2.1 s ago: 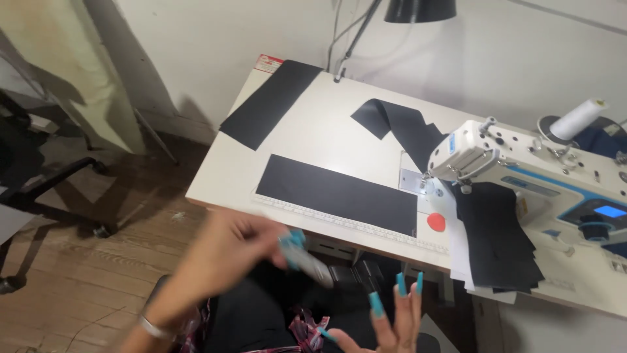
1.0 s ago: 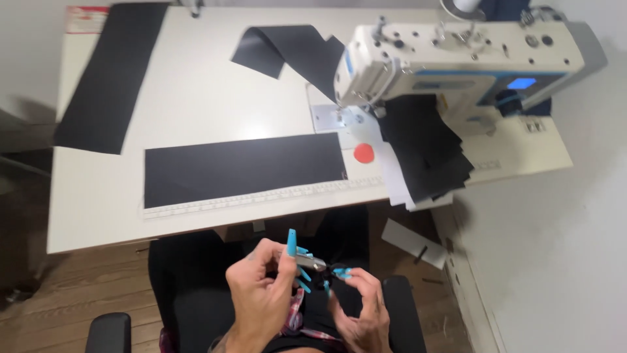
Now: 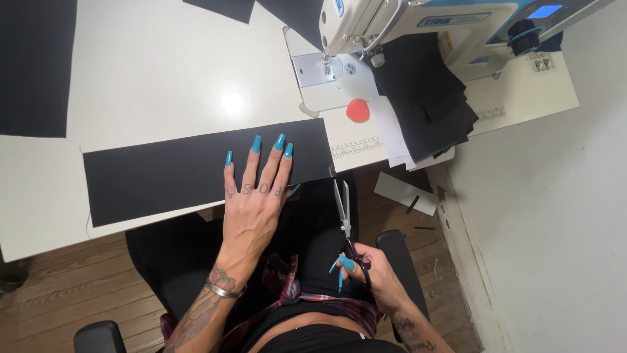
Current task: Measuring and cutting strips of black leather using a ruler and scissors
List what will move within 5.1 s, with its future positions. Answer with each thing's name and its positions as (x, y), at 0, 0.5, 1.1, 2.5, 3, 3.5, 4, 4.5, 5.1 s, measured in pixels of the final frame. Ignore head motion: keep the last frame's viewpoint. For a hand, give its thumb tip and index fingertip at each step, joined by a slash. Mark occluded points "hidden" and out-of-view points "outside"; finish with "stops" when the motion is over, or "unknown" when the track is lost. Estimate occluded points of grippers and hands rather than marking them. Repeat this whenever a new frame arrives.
black-handled metal scissors: (347, 229) (343, 225) (337, 202) (333, 203) (330, 195) (331, 192) (332, 192) (339, 186) (440, 225)
black leather strip: (208, 172) (209, 176) (207, 176) (199, 185) (199, 183) (199, 184) (198, 184) (195, 188) (207, 141)
left hand: (289, 182)/(289, 151) (286, 185)/(288, 154) (285, 197)/(289, 157) (271, 193)/(284, 166) (268, 194)/(285, 168) (266, 194)/(282, 170) (267, 195)/(282, 172) (270, 198)/(282, 175) (301, 195)/(287, 123)
right hand: (338, 259)/(340, 268) (332, 254)/(337, 265) (325, 231)/(331, 240) (317, 228)/(326, 240) (309, 218)/(321, 234) (311, 219)/(322, 232) (309, 215)/(320, 232) (318, 208)/(326, 221) (400, 239)/(404, 235)

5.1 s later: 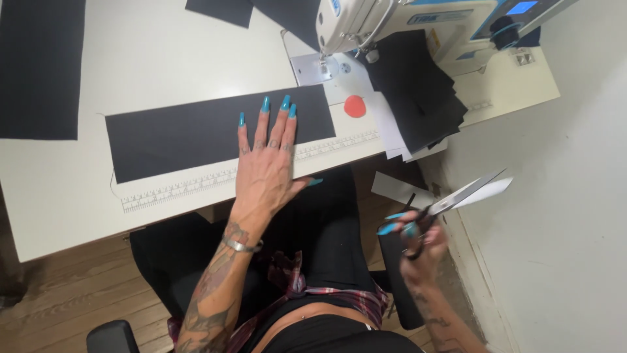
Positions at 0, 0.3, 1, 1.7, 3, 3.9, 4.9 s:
black-handled metal scissors: (441, 208) (315, 268) (402, 175) (422, 207) (421, 205) (189, 47) (178, 45)
black leather strip: (220, 133) (209, 173) (234, 193) outside (239, 2) stops
black leather strip: (41, 64) (41, 64) (41, 64) (41, 64) (162, 62) (213, 169) (198, 159)
left hand: (309, 185)/(294, 115) (260, 201)/(272, 159) (184, 192)/(191, 162) (277, 30)/(298, 1) (105, 123)/(120, 98) (125, 207)/(136, 176) (120, 181)/(124, 162)
right hand: (404, 223)/(408, 220) (338, 253)/(324, 242) (405, 199)/(422, 202) (419, 229)/(430, 219) (409, 234)/(432, 220) (236, 61)/(216, 39) (312, 143)/(296, 123)

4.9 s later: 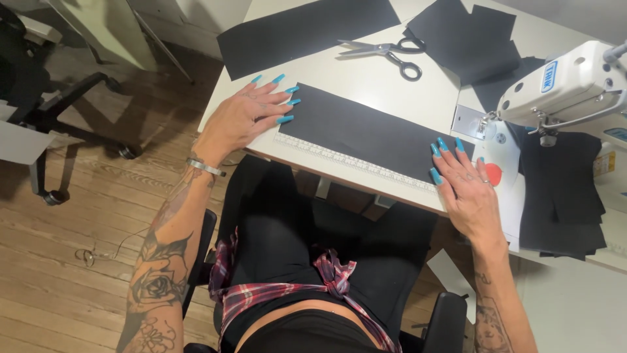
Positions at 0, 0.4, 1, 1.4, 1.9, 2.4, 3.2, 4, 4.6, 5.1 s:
red tailor's chalk: (492, 175) (492, 175) (492, 175) (492, 175) (492, 175) (492, 175) (492, 175) (492, 175) (492, 175) (487, 216)
left hand: (287, 117)/(294, 107) (284, 115)/(293, 105) (283, 114)/(293, 104) (281, 115)/(291, 103) (276, 112)/(289, 96) (273, 113)/(293, 98) (268, 112)/(291, 111) (404, 215)/(447, 169) (414, 176)/(450, 169) (422, 180)/(448, 172)
right hand: (436, 177)/(433, 154) (434, 177)/(431, 154) (451, 166)/(450, 149) (469, 164)/(468, 148) (476, 166)/(480, 149) (452, 168)/(458, 149) (445, 167)/(453, 150) (450, 168)/(456, 150) (491, 175)/(505, 154) (485, 214)/(485, 204)

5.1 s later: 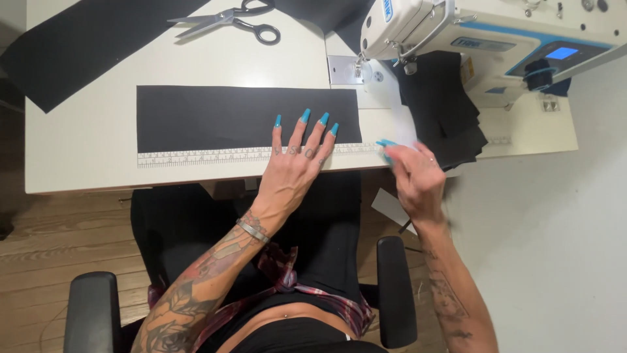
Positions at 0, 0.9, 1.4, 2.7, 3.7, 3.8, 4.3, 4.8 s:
black-handled metal scissors: (228, 18) (228, 18) (228, 18) (228, 18) (434, 146) (457, 172) (360, 247) (355, 215)
black leather strip: (247, 118) (244, 113) (246, 114) (238, 117) (244, 145) (246, 141) (247, 142) (244, 138)
red tailor's chalk: (390, 155) (362, 142) (360, 133) (385, 114) stops
left hand: (316, 147)/(335, 131) (316, 151)/(340, 134) (316, 151)/(340, 134) (317, 155)/(334, 139) (307, 173)/(328, 152) (308, 173)/(329, 151) (309, 172)/(331, 150) (319, 170)/(325, 147)
right hand: (383, 157)/(380, 148) (363, 131)/(380, 153) (364, 128)/(373, 145) (302, 52)/(293, 49) (468, 153)/(467, 156) (491, 209)/(491, 188) (333, 275)/(341, 278) (339, 237)/(349, 263)

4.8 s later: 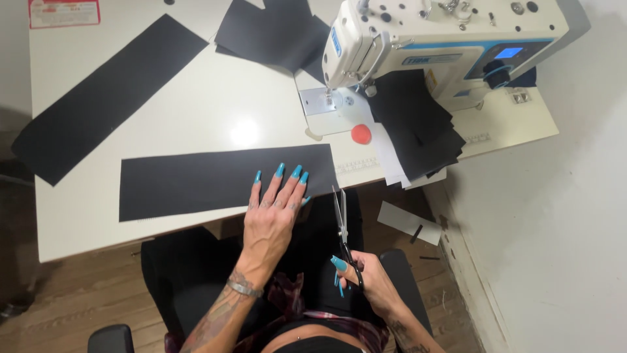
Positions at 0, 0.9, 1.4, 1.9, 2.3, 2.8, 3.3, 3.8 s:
black-handled metal scissors: (344, 236) (335, 209) (334, 211) (331, 212) (329, 212) (330, 212) (329, 207) (329, 206)
left hand: (303, 199)/(304, 177) (301, 200)/(304, 179) (295, 201)/(302, 180) (292, 203)/(302, 182) (291, 206)/(301, 183) (292, 206)/(301, 189) (292, 210)/(303, 191) (291, 213)/(303, 194)
right hand: (331, 260)/(346, 285) (318, 233)/(339, 257) (318, 235)/(343, 260) (316, 234)/(338, 262) (310, 234)/(332, 265) (312, 234)/(327, 257) (309, 231)/(325, 255) (308, 222)/(323, 249)

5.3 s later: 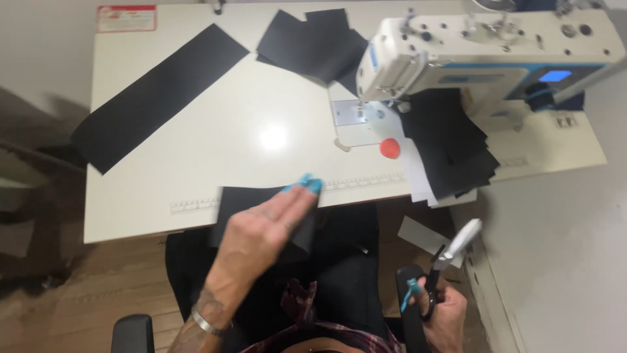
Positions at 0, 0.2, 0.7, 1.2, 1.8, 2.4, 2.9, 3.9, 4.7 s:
black-handled metal scissors: (443, 262) (500, 292) (565, 338) (459, 290) (300, 34) (306, 48) stops
black leather strip: (260, 214) (374, 232) (465, 129) (441, 132) stops
black leather strip: (161, 97) (161, 97) (161, 97) (175, 100) (252, 154) (259, 143) (261, 163) stops
left hand: (285, 208)/(314, 191) (408, 269)/(431, 261) (441, 90)/(429, 83) (213, 103)/(183, 71) (261, 181)/(256, 145) (170, 183)/(188, 164) (168, 179)/(172, 157) (173, 178)/(179, 155) (170, 183)/(173, 161)
right hand: (413, 281)/(413, 295) (453, 308)/(453, 271) (533, 341)/(507, 304) (431, 291)/(444, 309) (322, 49)/(327, 37) (305, 171)/(298, 148) (315, 185)/(304, 166) (366, 176)/(349, 161) (354, 178)/(347, 160)

